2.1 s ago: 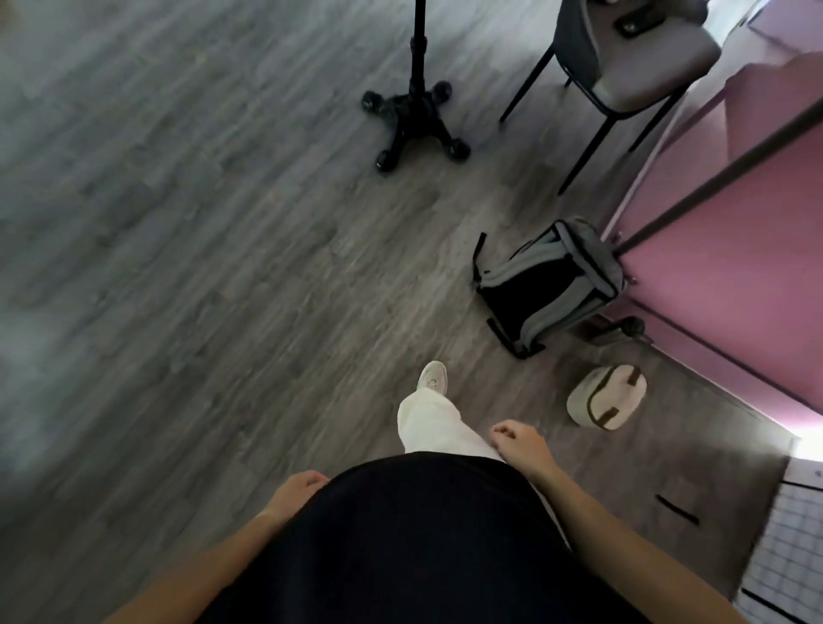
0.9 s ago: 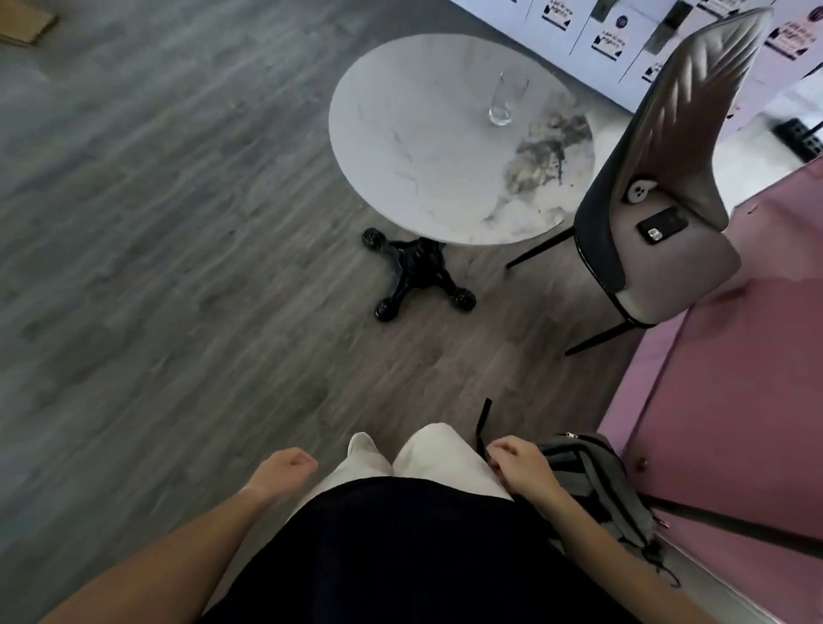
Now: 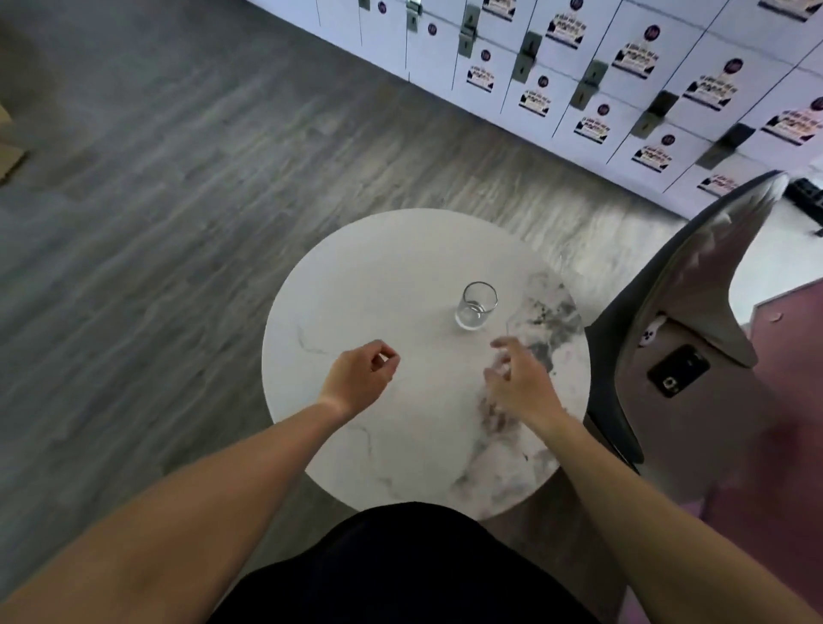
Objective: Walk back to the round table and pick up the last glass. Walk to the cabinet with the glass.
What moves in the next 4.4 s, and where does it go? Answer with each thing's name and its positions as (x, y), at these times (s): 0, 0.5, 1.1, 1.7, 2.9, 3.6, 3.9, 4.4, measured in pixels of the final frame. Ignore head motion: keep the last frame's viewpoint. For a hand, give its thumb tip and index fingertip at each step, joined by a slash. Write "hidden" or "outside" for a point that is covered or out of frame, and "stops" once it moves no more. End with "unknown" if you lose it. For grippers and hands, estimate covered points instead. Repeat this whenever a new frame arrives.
clear drinking glass: (476, 306) (475, 306) (253, 287) outside hidden hidden hidden hidden
left hand: (395, 362)/(395, 367) (460, 328)/(458, 301) (273, 317)/(241, 278) outside unknown
right hand: (488, 371)/(489, 347) (476, 317)/(481, 315) (244, 301)/(253, 294) outside unknown

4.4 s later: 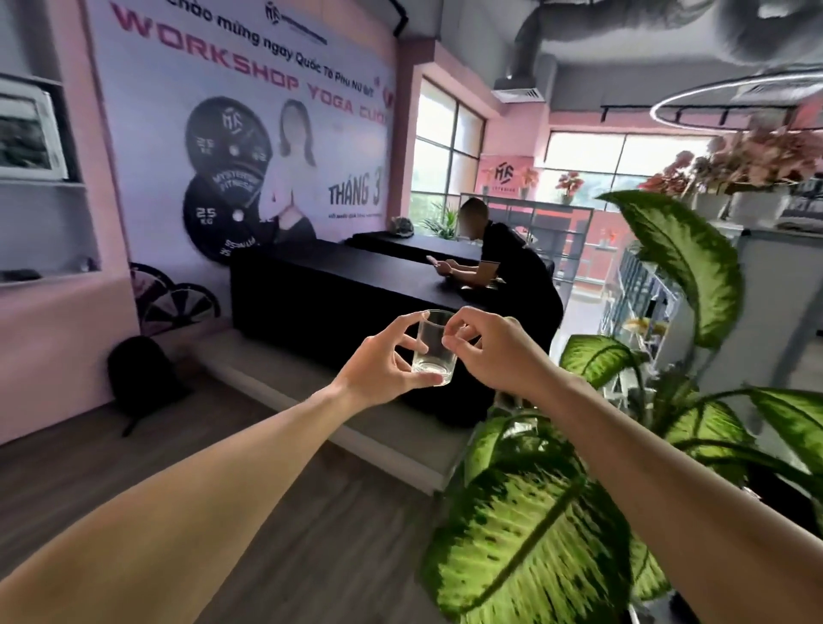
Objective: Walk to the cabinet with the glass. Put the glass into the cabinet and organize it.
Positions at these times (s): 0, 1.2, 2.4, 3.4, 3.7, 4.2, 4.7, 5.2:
clear drinking glass: (436, 347) (310, 239) (176, 202) (10, 178) outside outside outside outside
left hand: (442, 378)/(426, 312) (315, 256)/(301, 229) (183, 217)/(166, 197) (13, 197)/outside outside outside outside outside
right hand: (445, 338)/(444, 336) (313, 235)/(313, 235) (179, 201)/(179, 201) (9, 179)/(10, 180) outside outside outside outside

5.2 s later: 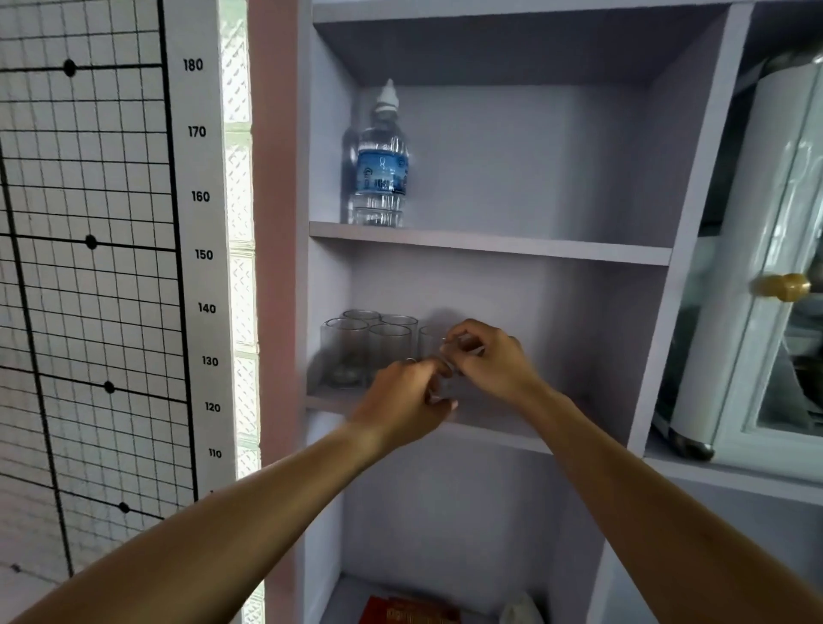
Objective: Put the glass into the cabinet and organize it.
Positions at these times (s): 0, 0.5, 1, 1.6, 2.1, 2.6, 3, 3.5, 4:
clear drinking glass: (388, 352) (388, 352) (396, 352) (439, 365) (483, 360) (478, 356) stops
clear drinking glass: (345, 351) (345, 351) (345, 351) (345, 351) (345, 351) (345, 351) (345, 351) (342, 352) (464, 365)
left hand: (455, 398)/(448, 375) (461, 395)/(460, 367) (418, 388)/(400, 395) (442, 393)/(420, 384) (483, 387)/(470, 371) (485, 391)/(473, 362) (452, 389)/(443, 374) (354, 392)/(340, 382) (478, 387)/(447, 378)
right hand: (444, 346)/(444, 342) (450, 344)/(445, 327) (420, 337)/(410, 328) (459, 348)/(459, 357) (500, 349)/(498, 337) (496, 362)/(495, 345) (477, 349)/(477, 343) (353, 343)/(349, 333) (484, 351)/(487, 356)

